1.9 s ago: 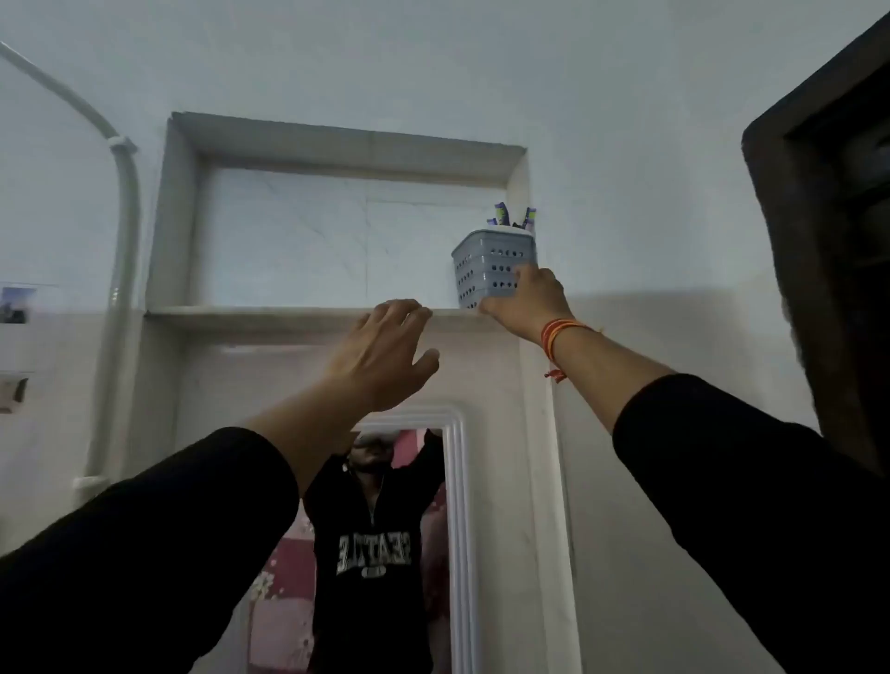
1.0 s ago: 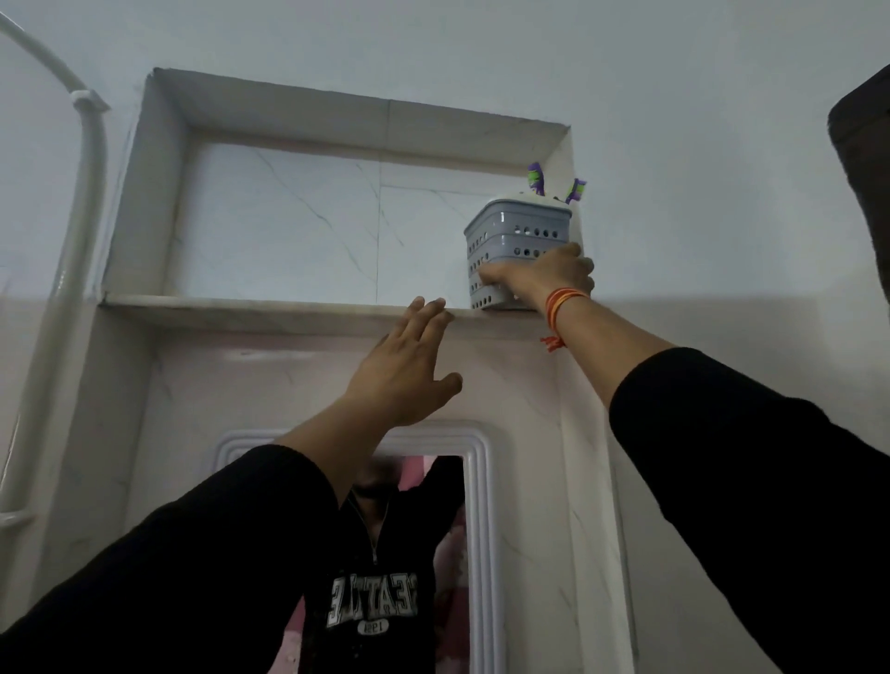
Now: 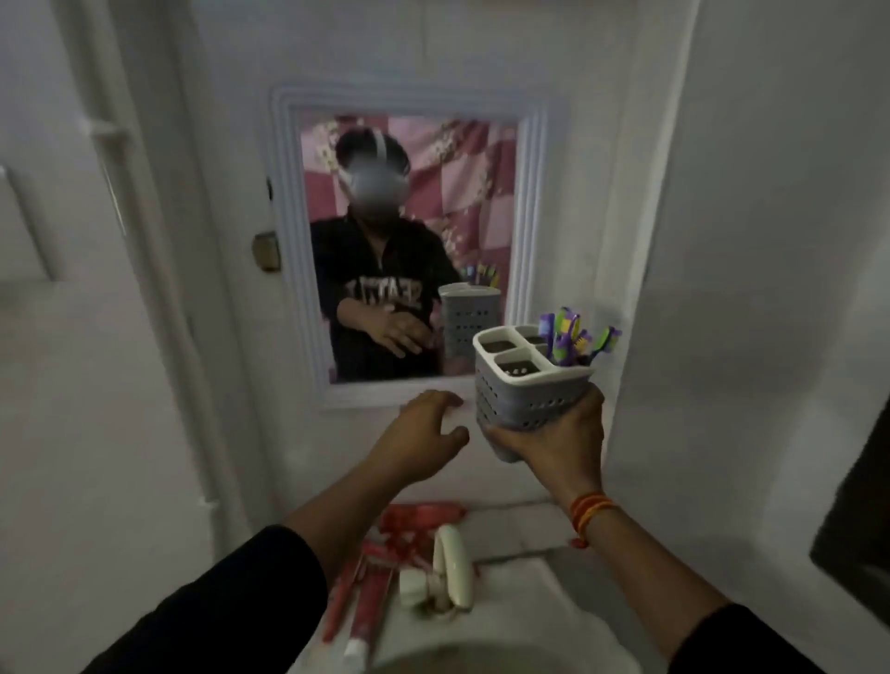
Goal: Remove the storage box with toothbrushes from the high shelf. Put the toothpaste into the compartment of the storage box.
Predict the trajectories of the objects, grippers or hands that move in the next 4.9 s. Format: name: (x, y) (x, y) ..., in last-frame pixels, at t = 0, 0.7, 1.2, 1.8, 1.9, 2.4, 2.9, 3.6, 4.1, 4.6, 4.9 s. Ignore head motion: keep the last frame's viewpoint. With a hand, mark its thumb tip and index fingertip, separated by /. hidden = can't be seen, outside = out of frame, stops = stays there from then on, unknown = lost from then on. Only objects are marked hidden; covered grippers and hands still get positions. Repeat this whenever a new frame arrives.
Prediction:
gray storage box with toothbrushes: (530, 385) (521, 570) (523, 567) (521, 573) (522, 573) (522, 565) (520, 565) (520, 566) (520, 572) (523, 562) (523, 561)
small red toothpaste tube: hidden (455, 551) (464, 526) (537, 511) hidden hidden hidden hidden hidden hidden hidden
large red Closeup toothpaste tube: (421, 516) (421, 516) (421, 516) (421, 516) (421, 516) (435, 511) (447, 507) (505, 464) (545, 514) (533, 526) (533, 526)
small red toothpaste tube: (412, 545) (412, 545) (412, 545) (412, 545) (412, 545) (412, 545) (412, 545) (412, 545) (412, 545) (412, 545) (429, 537)
left hand: (466, 430)/(458, 401) (450, 538)/(453, 534) (456, 530)/(460, 516) (536, 508)/(534, 497) (539, 518)/(533, 514) (482, 497)/(472, 501) (455, 510)/(431, 511) (505, 449)/(499, 434) (536, 517)/(540, 509) (415, 550)/(419, 531) (416, 543)/(412, 538)
right hand: (481, 429)/(563, 381) (485, 636)/(549, 581) (495, 627)/(554, 584) (515, 617)/(534, 590) (516, 617)/(535, 589) (516, 627)/(531, 589) (518, 619)/(530, 600) (518, 619)/(529, 597) (520, 623)/(529, 576) (517, 615)/(532, 595) (519, 618)/(534, 605)

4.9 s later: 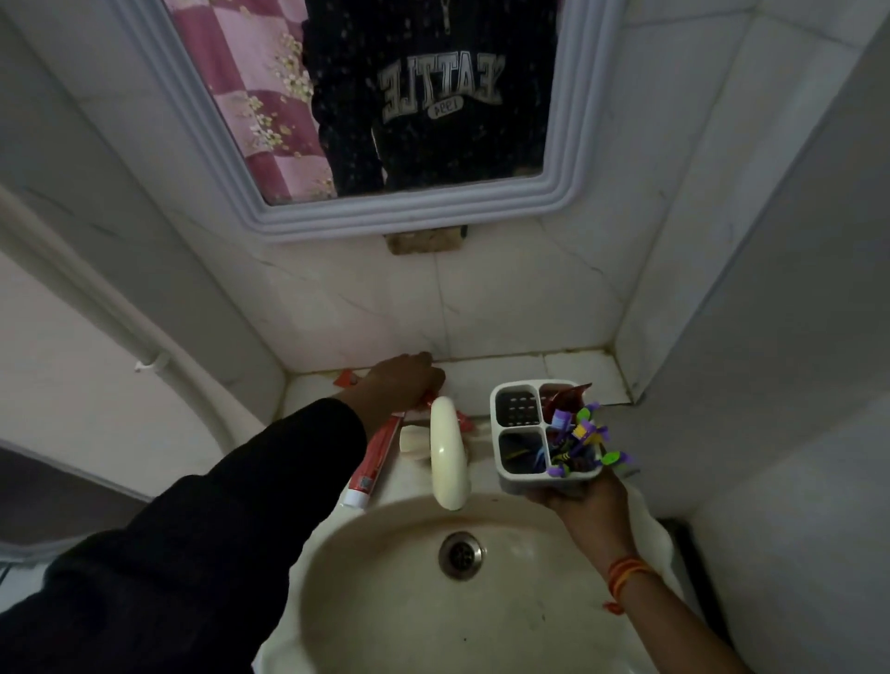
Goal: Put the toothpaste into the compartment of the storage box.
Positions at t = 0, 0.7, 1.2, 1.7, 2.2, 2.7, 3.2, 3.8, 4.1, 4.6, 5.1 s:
large red Closeup toothpaste tube: (563, 400) (564, 405) (565, 405) (558, 402) (562, 405) (570, 407) (564, 413) (529, 423) (539, 413) (554, 415) (567, 414)
small red toothpaste tube: (432, 397) (517, 387) (503, 411) stops
small red toothpaste tube: (348, 378) (348, 378) (348, 378) (394, 397) (473, 410) (543, 468) (515, 461) (456, 467) (474, 449) (497, 464) (498, 461)
red toothpaste tube with white cap: (373, 460) (373, 460) (373, 460) (373, 460) (373, 460) (373, 460) (373, 460) (378, 448) (376, 422) (450, 338) (514, 455)
left hand: (423, 397)/(420, 390) (512, 354)/(527, 347) (426, 373)/(448, 377) (391, 397)/(393, 387) (469, 376)/(477, 343) (513, 396)/(523, 388) (398, 418)/(397, 405) (387, 424)/(371, 411) (401, 409)/(378, 405) (459, 332)/(447, 302) (508, 433)/(529, 429)
right hand: (531, 491)/(551, 483) (530, 493)/(551, 469) (529, 490)/(551, 470) (529, 490)/(551, 479) (541, 500)/(552, 457) (524, 494)/(549, 467) (522, 503)/(548, 455) (545, 501)/(548, 451) (519, 495)/(546, 474) (529, 479)/(548, 456) (522, 509)/(550, 453)

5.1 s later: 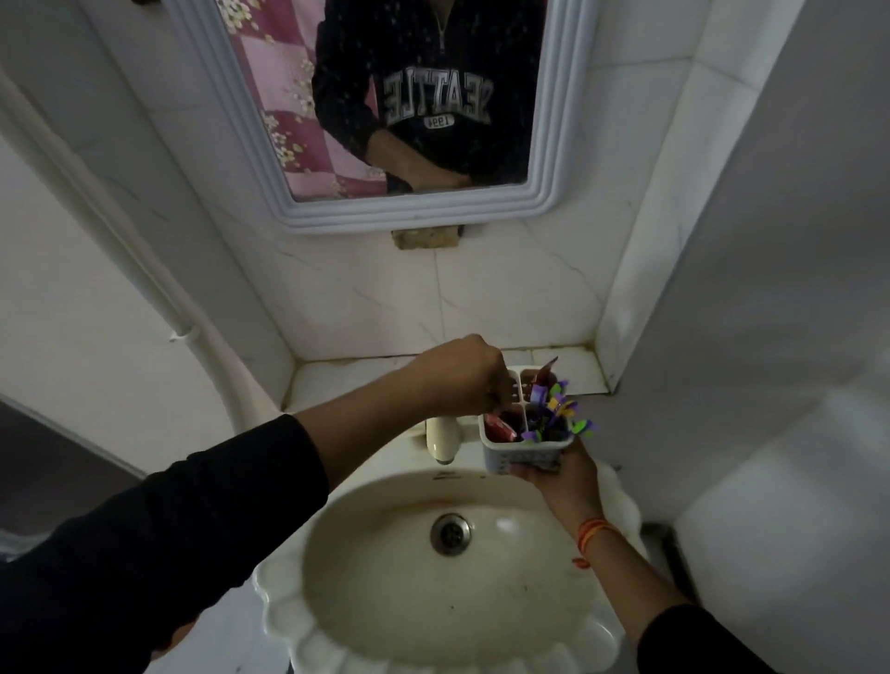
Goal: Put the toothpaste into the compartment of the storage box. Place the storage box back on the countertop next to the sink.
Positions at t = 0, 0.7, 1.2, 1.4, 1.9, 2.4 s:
gray storage box with toothbrushes: (526, 420) (525, 414) (526, 414) (525, 416) (524, 418) (535, 399)
red toothpaste tube with white cap: (501, 428) (500, 427) (501, 427) (501, 426) (500, 429) (510, 410)
small red toothpaste tube: (348, 438) (348, 446) (412, 337) (480, 338) (497, 392) (513, 371)
left hand: (494, 400)/(513, 398) (369, 418)/(370, 389) (418, 329)/(418, 325) (480, 330)/(487, 315) (517, 370)/(503, 370) (508, 361)/(495, 380)
right hand: (506, 474)/(533, 429) (506, 469)/(523, 429) (516, 449)/(535, 424) (515, 451)/(537, 432) (509, 468)/(534, 431) (523, 449)/(543, 428)

